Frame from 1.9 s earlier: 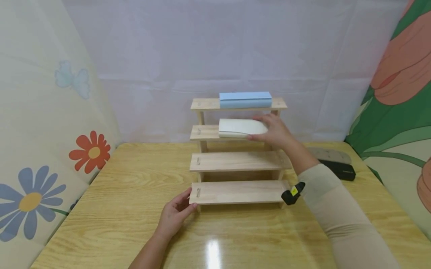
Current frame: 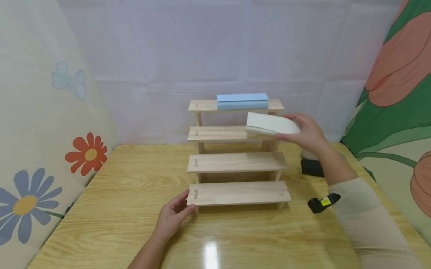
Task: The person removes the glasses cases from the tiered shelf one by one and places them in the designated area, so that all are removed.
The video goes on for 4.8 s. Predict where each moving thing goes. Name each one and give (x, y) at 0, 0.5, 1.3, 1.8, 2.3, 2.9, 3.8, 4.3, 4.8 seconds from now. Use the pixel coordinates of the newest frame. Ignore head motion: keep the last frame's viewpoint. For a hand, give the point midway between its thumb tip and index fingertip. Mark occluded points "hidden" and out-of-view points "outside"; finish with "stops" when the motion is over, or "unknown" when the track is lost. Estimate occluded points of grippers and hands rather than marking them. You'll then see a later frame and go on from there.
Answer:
white glasses case: (273, 126) (284, 126) (304, 128) (313, 131) (321, 140) (327, 150) (329, 166) (328, 175) (326, 182)
right hand: (266, 126) (275, 126) (294, 128) (303, 132) (312, 140) (317, 151) (319, 167) (318, 175) (316, 182)

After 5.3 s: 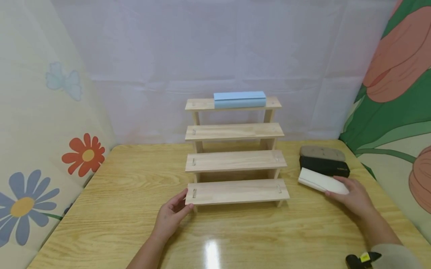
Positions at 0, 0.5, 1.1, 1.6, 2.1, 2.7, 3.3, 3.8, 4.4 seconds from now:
right hand: (314, 182) (314, 183) (316, 182) (321, 180) (323, 178) (324, 177) (323, 162) (311, 142) unknown

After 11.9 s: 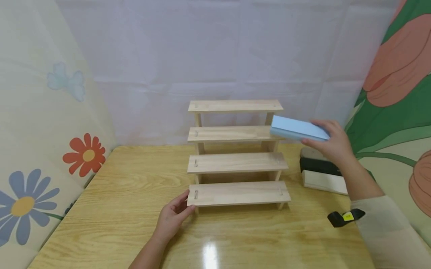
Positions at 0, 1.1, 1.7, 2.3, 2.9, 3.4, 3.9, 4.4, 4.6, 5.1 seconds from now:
light blue glasses case: (300, 129) (317, 152) (328, 165) (332, 179) (332, 189) (330, 194) (332, 198) stops
right hand: (291, 130) (309, 152) (320, 166) (323, 180) (323, 190) (321, 194) (323, 196) stops

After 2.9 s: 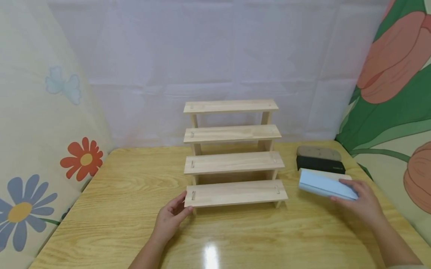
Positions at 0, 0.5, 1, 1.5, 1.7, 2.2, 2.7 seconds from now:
light blue glasses case: (328, 186) (327, 192) stops
right hand: (319, 187) (317, 191) (319, 194) (319, 196) (319, 195) (318, 196) (320, 193)

